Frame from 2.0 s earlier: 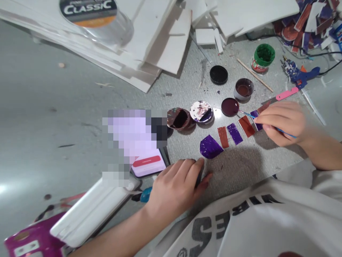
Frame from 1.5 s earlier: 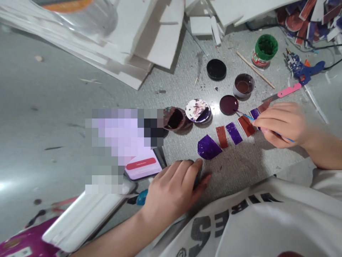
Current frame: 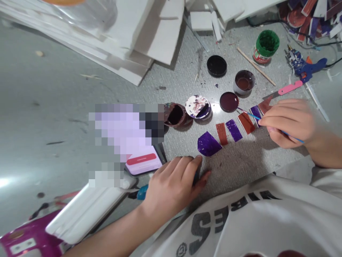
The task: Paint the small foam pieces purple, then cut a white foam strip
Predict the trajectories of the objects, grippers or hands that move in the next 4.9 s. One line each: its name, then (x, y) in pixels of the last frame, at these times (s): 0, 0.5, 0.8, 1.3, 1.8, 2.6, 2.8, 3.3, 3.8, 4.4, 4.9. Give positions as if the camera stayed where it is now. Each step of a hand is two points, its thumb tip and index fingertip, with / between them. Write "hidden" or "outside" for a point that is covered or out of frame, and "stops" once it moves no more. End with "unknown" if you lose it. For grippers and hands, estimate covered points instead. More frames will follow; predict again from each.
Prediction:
thin blue paintbrush: (270, 126) (267, 120) (267, 120) (268, 120) (270, 121) (268, 119) (269, 120) (273, 122) (265, 125) (265, 126) (259, 125)
right hand: (268, 125)/(259, 130) (264, 121)/(255, 122) (266, 120)/(252, 122) (267, 120)/(255, 123) (269, 120)/(257, 124) (267, 119)/(257, 124) (268, 120)/(260, 125) (272, 121)/(264, 127) (263, 124)/(255, 129) (265, 126)/(258, 132) (258, 124)/(251, 129)

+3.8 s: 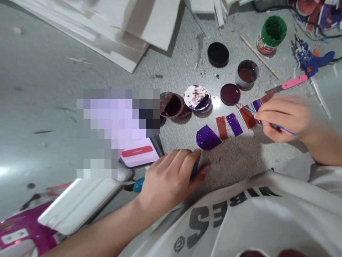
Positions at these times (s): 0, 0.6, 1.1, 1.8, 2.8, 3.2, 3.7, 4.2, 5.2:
thin blue paintbrush: (267, 120) (267, 121) (261, 120) (260, 125) (274, 111) (280, 103) (297, 71) (278, 85) (289, 69)
left hand: (203, 162)/(199, 155) (203, 162)/(198, 156) (203, 162)/(199, 156) (203, 162)/(199, 156) (203, 162)/(199, 155) (202, 162)/(198, 154) (202, 162)/(198, 154) (203, 162)/(197, 155) (202, 162)/(195, 164)
right hand: (264, 119)/(257, 124) (267, 121)/(259, 127) (260, 119)/(252, 124) (257, 124)/(254, 129) (273, 112)/(262, 118) (275, 102)/(267, 104) (291, 64)/(287, 69) (276, 85)/(271, 83) (285, 61)/(277, 69)

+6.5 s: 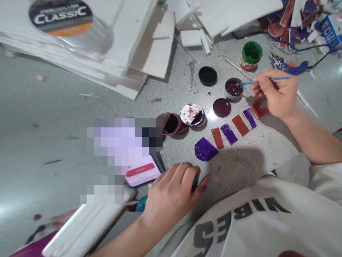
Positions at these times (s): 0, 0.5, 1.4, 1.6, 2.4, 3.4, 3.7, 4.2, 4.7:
thin blue paintbrush: (261, 81) (263, 84) (264, 83) (264, 81) (266, 84) (275, 71) (281, 67) (280, 67) (274, 71)
right hand: (258, 76)/(253, 87) (258, 76)/(254, 87) (261, 79)/(253, 86) (262, 79)/(254, 84) (262, 80)/(254, 89) (278, 58)/(271, 71) (285, 55)/(276, 67) (286, 53)/(277, 65) (277, 57)/(270, 71)

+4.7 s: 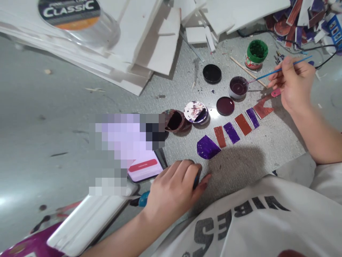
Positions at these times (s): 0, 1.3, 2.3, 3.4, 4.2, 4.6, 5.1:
thin blue paintbrush: (278, 71) (279, 70) (285, 65) (273, 80) (286, 69) (283, 70) (282, 69)
right hand: (283, 56)/(275, 70) (288, 55)/(275, 69) (302, 48)/(285, 65) (275, 68)/(264, 79) (298, 53)/(283, 67) (301, 55)/(280, 69) (305, 50)/(279, 68)

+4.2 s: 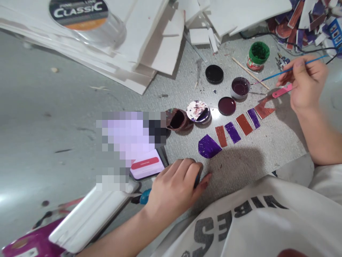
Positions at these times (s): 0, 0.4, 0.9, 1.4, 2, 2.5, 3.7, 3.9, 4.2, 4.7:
right hand: (299, 55)/(284, 69) (302, 57)/(281, 71) (306, 53)/(280, 69) (308, 49)/(285, 68) (302, 50)/(281, 69) (304, 51)/(281, 68) (310, 54)/(283, 68) (310, 56)/(283, 67) (308, 59)/(282, 69) (299, 54)/(283, 69)

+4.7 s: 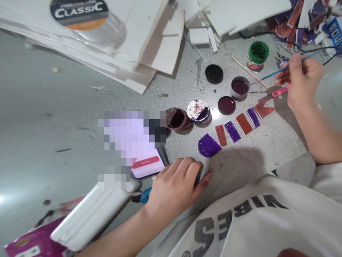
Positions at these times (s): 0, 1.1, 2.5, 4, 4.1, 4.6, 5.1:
thin blue paintbrush: (284, 69) (283, 61) (246, 78) stops
left hand: (205, 170)/(198, 172) (205, 169)/(198, 171) (204, 169)/(198, 171) (209, 166)/(195, 165) (209, 163)/(194, 159) (211, 149)/(203, 132) (212, 148)/(206, 129)
right hand: (298, 53)/(282, 68) (283, 63)/(285, 61) (251, 82)/(246, 77) (270, 103)/(262, 92) (270, 111)/(257, 92) (267, 113)/(250, 103) (265, 113)/(251, 103)

